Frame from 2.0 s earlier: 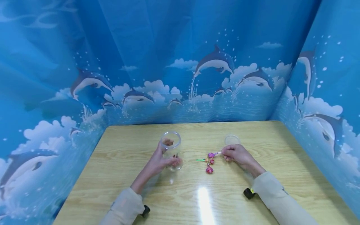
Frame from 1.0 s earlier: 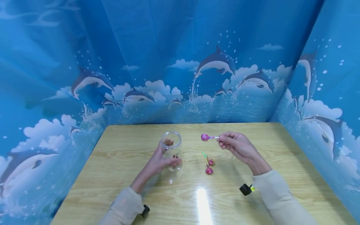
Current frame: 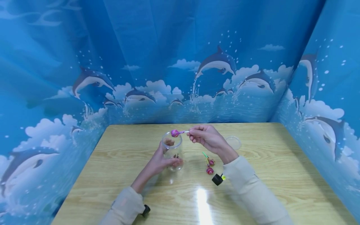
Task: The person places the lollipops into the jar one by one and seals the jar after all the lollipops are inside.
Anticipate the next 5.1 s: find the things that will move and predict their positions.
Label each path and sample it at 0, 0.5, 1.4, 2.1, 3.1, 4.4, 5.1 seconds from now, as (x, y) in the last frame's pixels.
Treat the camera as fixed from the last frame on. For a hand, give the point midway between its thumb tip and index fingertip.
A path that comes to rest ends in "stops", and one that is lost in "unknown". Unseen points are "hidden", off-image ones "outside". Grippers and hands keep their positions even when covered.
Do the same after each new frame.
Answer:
purple lollipop with white stick: (177, 133) (173, 136) (174, 156) stops
orange lollipop with green stick: (211, 162) (211, 162) (211, 162) (211, 162) (211, 164) (210, 164) (215, 152)
right hand: (189, 131) (182, 130) (194, 132) (213, 151) (214, 162) (217, 162) (224, 152)

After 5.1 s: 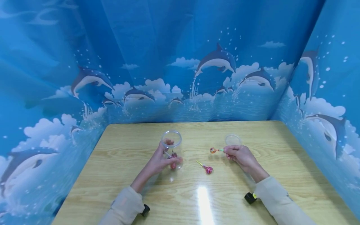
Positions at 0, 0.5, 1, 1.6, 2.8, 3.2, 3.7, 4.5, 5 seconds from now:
orange lollipop with green stick: (215, 151) (213, 142) (205, 135) (192, 132) (174, 139) (178, 156) stops
right hand: (224, 150) (223, 142) (215, 134) (203, 131) (180, 130) (177, 128) (194, 137) (211, 159) (211, 165)

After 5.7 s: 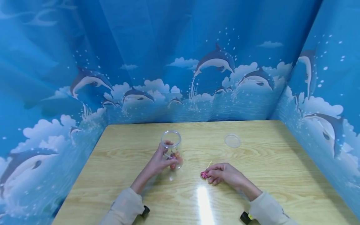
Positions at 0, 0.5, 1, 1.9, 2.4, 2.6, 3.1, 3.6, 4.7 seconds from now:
pink lollipop with yellow stick: (205, 174) (205, 173) (206, 173) (212, 145) (202, 138) (196, 136) (184, 132) (175, 132) (177, 144)
right hand: (207, 173) (210, 165) (213, 170) (223, 146) (213, 138) (209, 136) (196, 131) (187, 131) (175, 130)

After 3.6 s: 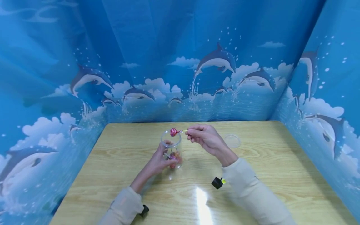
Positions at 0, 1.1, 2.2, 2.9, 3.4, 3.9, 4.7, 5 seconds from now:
pink lollipop with yellow stick: (175, 132) (177, 143) (174, 158) stops
translucent round jar lid: (232, 141) (232, 141) (232, 141) (232, 141) (232, 141) (232, 141) (219, 139) (209, 137)
right hand: (187, 130) (176, 130) (222, 133) (237, 137) (235, 140) (234, 142) (220, 138) (208, 137)

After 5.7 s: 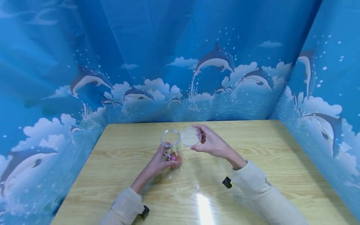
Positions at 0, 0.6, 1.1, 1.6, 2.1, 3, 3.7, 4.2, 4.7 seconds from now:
translucent round jar lid: (191, 136) (182, 132) (171, 136) (170, 137) (170, 137) (170, 137) (172, 139) (174, 139) (176, 140)
right hand: (191, 136) (180, 132) (171, 136) (169, 137) (172, 138) (172, 136) (172, 140) stops

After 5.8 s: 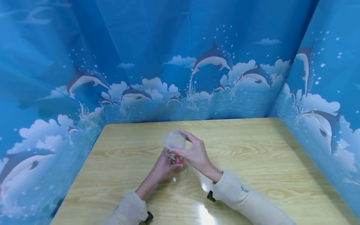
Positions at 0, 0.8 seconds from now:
right hand: (175, 141) (183, 144)

